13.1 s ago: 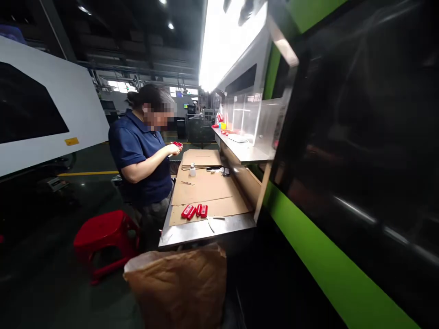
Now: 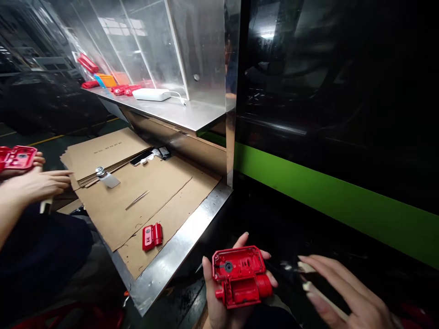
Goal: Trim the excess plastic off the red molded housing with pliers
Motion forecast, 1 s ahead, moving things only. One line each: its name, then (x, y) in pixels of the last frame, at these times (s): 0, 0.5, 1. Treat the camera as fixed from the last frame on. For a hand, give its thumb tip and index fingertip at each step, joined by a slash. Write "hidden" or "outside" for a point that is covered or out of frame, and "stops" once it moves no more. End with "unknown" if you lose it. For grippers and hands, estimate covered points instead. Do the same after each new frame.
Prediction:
red molded plastic housing: (241, 276) (255, 293) (256, 292)
white-handled cutting pliers: (310, 281) (266, 282) (265, 279)
left hand: (205, 253)/(246, 233) (231, 258)/(264, 246) (235, 255)/(268, 244)
right hand: (310, 288)/(303, 260) (268, 287)/(263, 264) (267, 282)/(263, 263)

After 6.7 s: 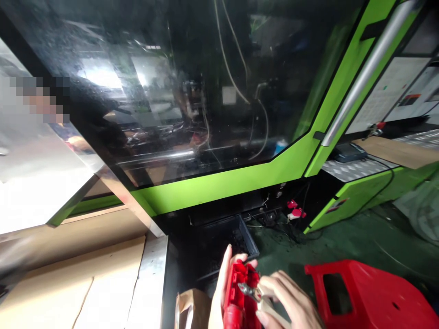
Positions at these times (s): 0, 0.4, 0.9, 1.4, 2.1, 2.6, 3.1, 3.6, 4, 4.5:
red molded plastic housing: (241, 296) (229, 296) (224, 303) (224, 304) hidden hidden outside (204, 302) (206, 295) (221, 302)
white-handled cutting pliers: (262, 300) (263, 313) (235, 322) (234, 320) outside (255, 302) (263, 270) (268, 246) (254, 267) (244, 271)
left hand: (240, 281)/(229, 253) (193, 272)/(234, 251) (199, 273)/(239, 254) (199, 271)/(241, 254) unknown
right hand: (263, 304)/(259, 287) (262, 319)/(258, 283) (245, 317)/(238, 299) (245, 314)/(235, 295) outside unknown

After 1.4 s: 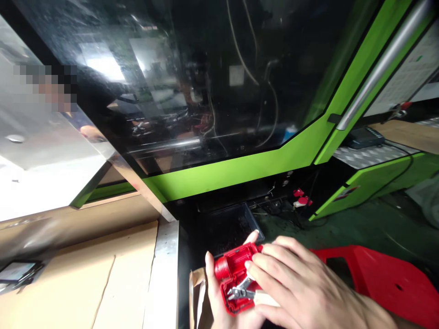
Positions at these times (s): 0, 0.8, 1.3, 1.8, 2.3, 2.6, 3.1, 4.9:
red molded plastic housing: (238, 278) hidden hidden (258, 299) (220, 275) (222, 270) (235, 276) (234, 271)
white-handled cutting pliers: (250, 292) (258, 314) (267, 278) (274, 250) (279, 228) (267, 247) (256, 251) (263, 254)
right hand: (261, 286)/(249, 270) (268, 311)/(268, 306) unknown

